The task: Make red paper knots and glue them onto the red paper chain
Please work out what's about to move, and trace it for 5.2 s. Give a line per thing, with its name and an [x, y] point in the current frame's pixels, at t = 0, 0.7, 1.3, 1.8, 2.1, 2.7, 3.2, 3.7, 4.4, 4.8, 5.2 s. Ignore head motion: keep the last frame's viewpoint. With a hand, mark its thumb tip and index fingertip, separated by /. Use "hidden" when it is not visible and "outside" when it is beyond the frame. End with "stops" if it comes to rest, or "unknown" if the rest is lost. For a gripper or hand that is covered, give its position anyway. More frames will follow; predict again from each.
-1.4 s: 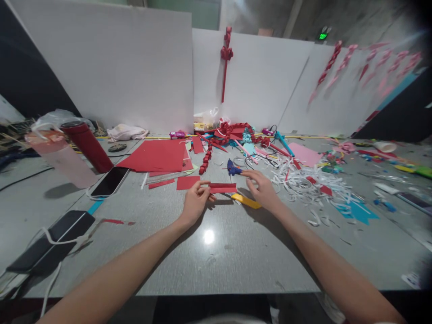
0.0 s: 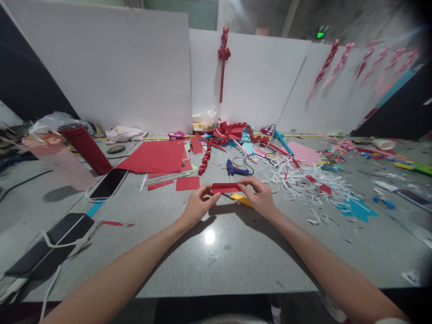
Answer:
left hand: [220, 193]/[219, 190] [216, 190]/[218, 199] [216, 189]/[216, 187] [218, 199]/[218, 187] [214, 192]/[215, 190] [220, 196]/[218, 192] [216, 189]/[210, 182] [216, 188]/[214, 184] [217, 189]/[215, 186] stops
right hand: [241, 185]/[238, 185] [241, 183]/[230, 183] [230, 191]/[224, 192] [233, 189]/[227, 189] [245, 185]/[235, 176] [235, 192]/[232, 192] [233, 190]/[230, 196] [233, 189]/[232, 190] [233, 188]/[236, 189] [233, 188]/[239, 183] [232, 189]/[237, 184]

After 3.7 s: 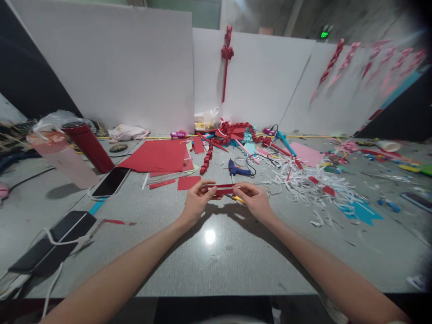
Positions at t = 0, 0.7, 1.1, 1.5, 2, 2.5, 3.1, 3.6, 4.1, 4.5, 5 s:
left hand: [218, 188]/[216, 184] [219, 189]/[217, 186] [219, 189]/[219, 188] [219, 190]/[219, 188] [219, 190]/[219, 189] [227, 196]/[224, 209] [229, 199]/[226, 209] [220, 191]/[218, 196] [223, 196]/[221, 199] [222, 199]/[228, 201] [221, 201]/[228, 205]
right hand: [235, 189]/[234, 190] [235, 188]/[238, 189] [235, 188]/[242, 184] [234, 189]/[239, 184] [234, 189]/[237, 184] [231, 191]/[231, 191] [228, 191]/[230, 199] [236, 184]/[234, 188] [225, 199]/[219, 197] [224, 200]/[220, 198] [224, 202]/[220, 201]

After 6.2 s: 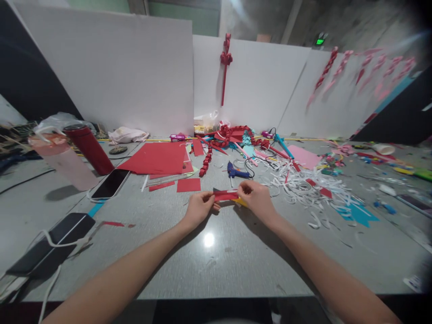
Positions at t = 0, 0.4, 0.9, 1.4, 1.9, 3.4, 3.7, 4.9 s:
folded red paper strip: [225, 196] [222, 192] [225, 191] [225, 190] [232, 215] [224, 201] stops
left hand: [217, 196]/[219, 198] [215, 193]/[215, 196] [217, 193]/[216, 195] [219, 193]/[216, 194] [226, 201]/[225, 204] [221, 203]/[226, 203] stops
right hand: [242, 189]/[240, 191] [262, 177]/[260, 178] [247, 186]/[241, 184] [237, 185]/[235, 185] [232, 198]/[226, 201] [225, 202]/[222, 202] stops

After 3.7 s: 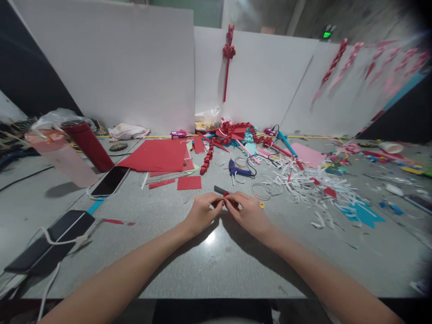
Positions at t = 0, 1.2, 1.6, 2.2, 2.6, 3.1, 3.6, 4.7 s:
left hand: [223, 202]/[227, 203] [223, 203]/[227, 205] [223, 204]/[227, 205] [224, 204]/[227, 205] [223, 199]/[225, 202] [217, 192]/[218, 195] [216, 191]/[216, 196] [228, 207]/[229, 192]
right hand: [227, 201]/[223, 201] [227, 202]/[223, 202] [227, 202]/[223, 202] [229, 202]/[225, 202] [231, 197]/[228, 199] [258, 174]/[256, 177] [250, 185]/[246, 172] [229, 198]/[227, 193]

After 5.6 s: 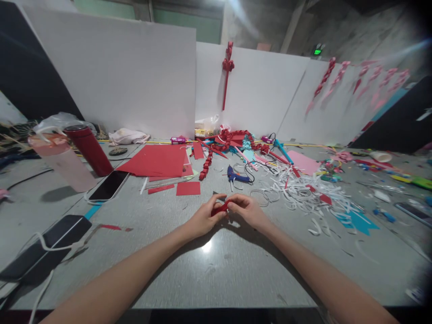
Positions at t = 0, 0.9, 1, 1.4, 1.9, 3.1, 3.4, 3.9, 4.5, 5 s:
folded red paper strip: [221, 209] [223, 207] [225, 205] [224, 206] [222, 205] [219, 204] [218, 202] [216, 188] [217, 171] [217, 172]
left hand: [227, 214]/[229, 199] [228, 210]/[227, 213] [227, 208]/[226, 214] [223, 208]/[223, 214] [223, 202]/[224, 208] [214, 202]/[216, 207] [212, 199]/[213, 204] [208, 185]/[206, 190] [202, 176]/[200, 172] [206, 173]/[204, 173]
right hand: [228, 204]/[226, 205] [228, 200]/[230, 208] [230, 198]/[232, 206] [231, 202]/[233, 209] [230, 207]/[228, 210] [223, 207]/[224, 214] [225, 206]/[225, 211] [237, 193]/[234, 196] [226, 169]/[224, 174] [225, 172]/[223, 176]

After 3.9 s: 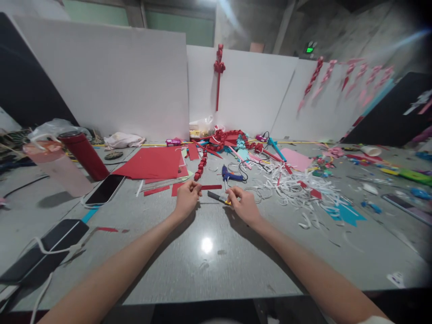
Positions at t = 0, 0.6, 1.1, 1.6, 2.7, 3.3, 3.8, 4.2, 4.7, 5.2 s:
folded red paper strip: [210, 187] [211, 171] [211, 172] [209, 172] [208, 179] [211, 178] [211, 179] [209, 179] [204, 177] [201, 177]
dark blue glue gun: [230, 176] [230, 176] [230, 176] [230, 176] [230, 176] [230, 176] [230, 176] [230, 176] [226, 172] [228, 166]
left hand: [201, 185]/[200, 190] [197, 177]/[195, 173] [200, 174]/[199, 173] [202, 171]/[201, 172] [206, 175]/[209, 177] [211, 183]/[214, 173] [214, 183]/[214, 173] [213, 183]/[215, 175] [209, 178]/[209, 172] [208, 177]/[207, 172]
right hand: [229, 191]/[227, 194] [218, 168]/[218, 173] [218, 172]/[216, 176] [216, 172]/[215, 177] [209, 181]/[209, 183] [212, 176]/[214, 181] [212, 176]/[214, 181] [212, 177]/[213, 182] [226, 173]/[223, 170] [231, 172]/[229, 169]

